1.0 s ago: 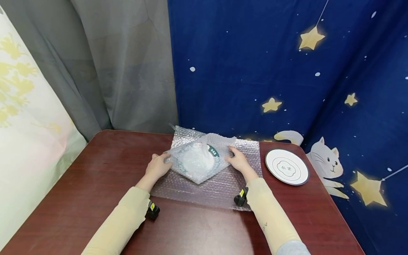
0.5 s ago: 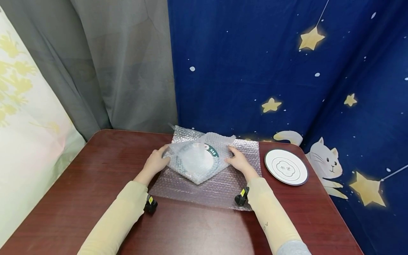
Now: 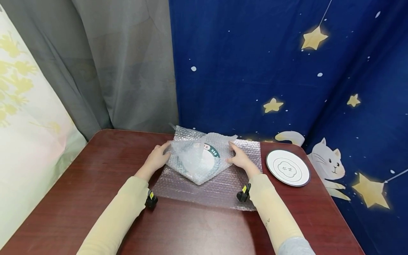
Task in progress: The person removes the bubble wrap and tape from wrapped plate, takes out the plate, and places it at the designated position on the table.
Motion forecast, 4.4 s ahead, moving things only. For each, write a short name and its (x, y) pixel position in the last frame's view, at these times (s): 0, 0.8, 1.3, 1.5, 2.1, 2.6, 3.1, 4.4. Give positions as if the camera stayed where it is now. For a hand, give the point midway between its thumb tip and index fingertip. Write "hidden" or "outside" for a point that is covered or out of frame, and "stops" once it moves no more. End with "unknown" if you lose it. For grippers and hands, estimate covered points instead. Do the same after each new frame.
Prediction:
left hand: (166, 147) (170, 142) (171, 138) (170, 138) (167, 142) (166, 146) (165, 149) (165, 156)
right hand: (224, 151) (223, 146) (224, 140) (224, 140) (223, 145) (223, 149) (223, 151) (224, 158)

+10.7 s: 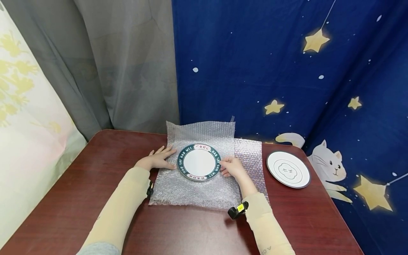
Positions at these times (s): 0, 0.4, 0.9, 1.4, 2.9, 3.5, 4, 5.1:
white plate with green lettered rim: (199, 162) (199, 163) (199, 162) (199, 163) (204, 162) (209, 159) (218, 156) (239, 152)
right hand: (216, 163) (214, 165) (214, 166) (214, 167) (219, 170) (224, 167) (232, 165) (252, 163)

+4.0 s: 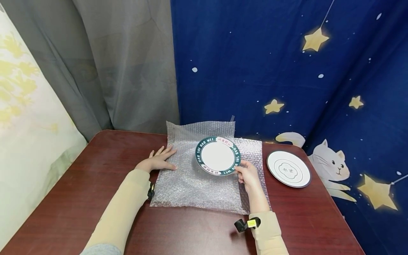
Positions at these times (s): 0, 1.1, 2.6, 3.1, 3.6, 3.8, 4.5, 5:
white plate with green lettered rim: (218, 156) (239, 151) (268, 152) (276, 154) (283, 157) (286, 159) (290, 163) (290, 166)
right hand: (232, 165) (252, 163) (278, 168) (285, 170) (291, 173) (293, 176) (296, 180) (296, 182)

